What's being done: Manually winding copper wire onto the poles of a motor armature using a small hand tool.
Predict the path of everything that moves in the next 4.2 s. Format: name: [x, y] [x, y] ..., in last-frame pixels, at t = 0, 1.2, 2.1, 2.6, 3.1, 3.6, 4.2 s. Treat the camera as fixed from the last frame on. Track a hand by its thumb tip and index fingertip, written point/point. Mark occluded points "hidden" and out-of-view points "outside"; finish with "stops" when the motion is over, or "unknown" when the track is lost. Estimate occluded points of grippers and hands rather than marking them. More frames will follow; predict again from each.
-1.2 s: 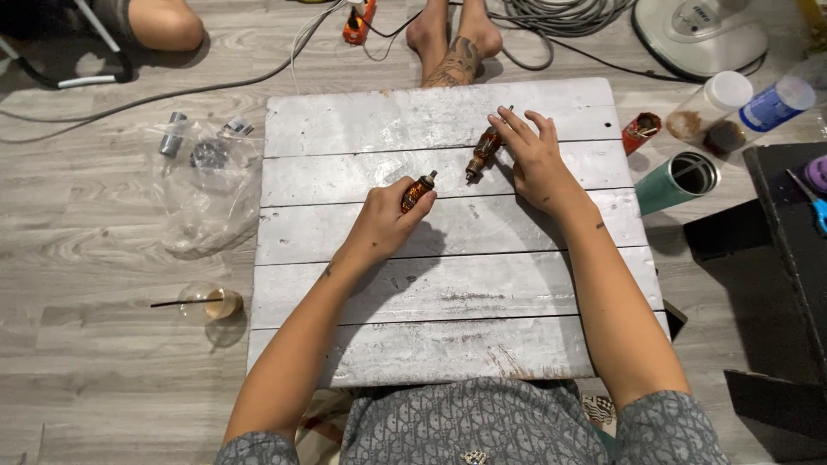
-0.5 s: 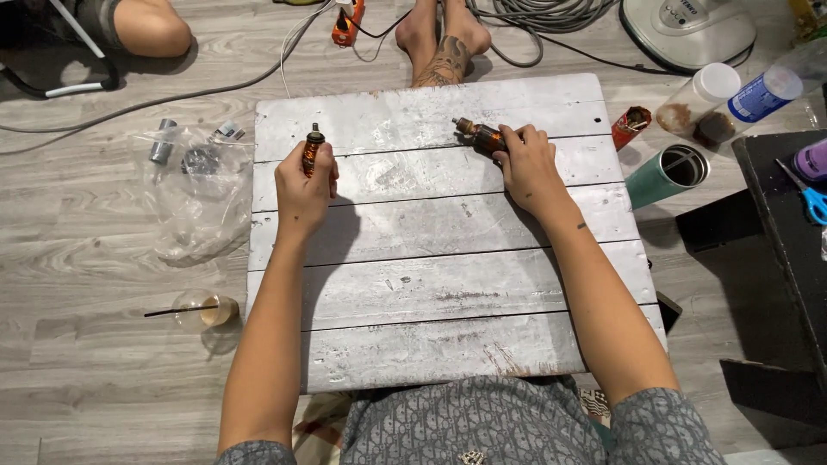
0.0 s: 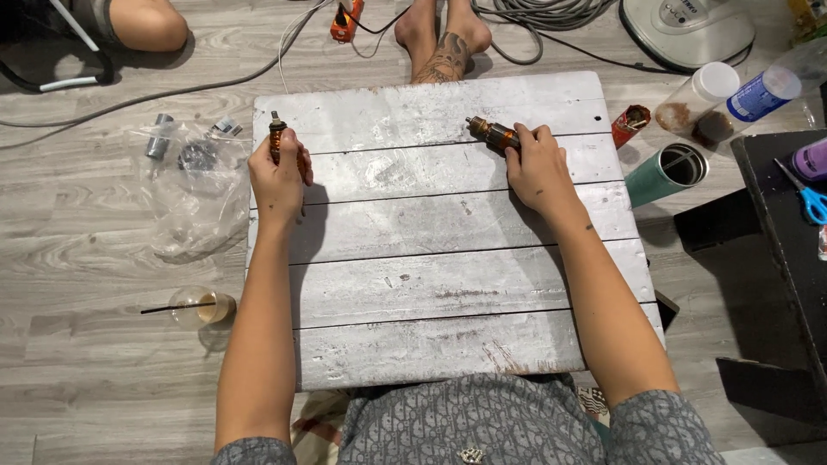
amber and black stubby screwdriver: [278, 143] [210, 156] [426, 243] [400, 210] [407, 222] [418, 250] [413, 228]
left hand: [289, 128]/[303, 154] [168, 129]/[205, 142] [445, 251]/[424, 252] [410, 228]/[406, 219] [415, 243]/[400, 236] [419, 266]/[413, 258] [423, 237]/[422, 233]
right hand: [508, 150]/[516, 129] [520, 151]/[536, 133] [442, 202]/[448, 212] [431, 219]/[433, 229] [432, 233]/[427, 237] [437, 215]/[427, 213] [442, 208]/[436, 215]

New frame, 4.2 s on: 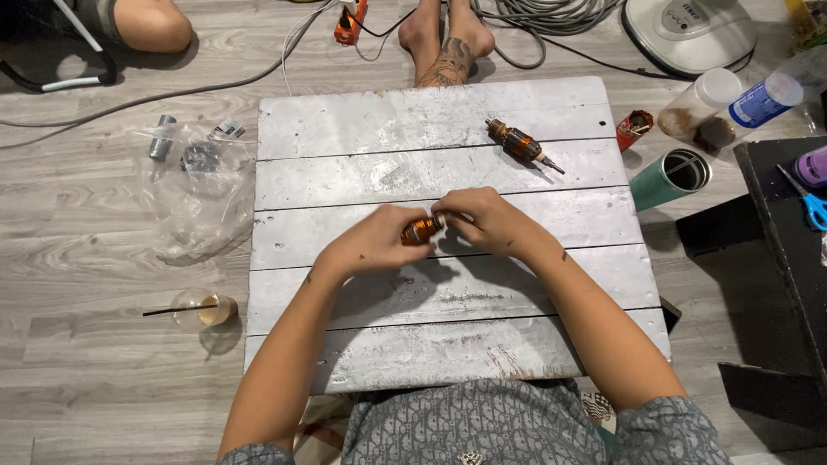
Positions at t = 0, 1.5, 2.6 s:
amber and black stubby screwdriver: [417, 231] [415, 198] [351, 164]
left hand: [428, 240]/[427, 237] [437, 196]/[418, 208] [368, 152]/[360, 182]
right hand: [447, 211]/[440, 219] [526, 163]/[516, 121] [527, 168]/[524, 138]

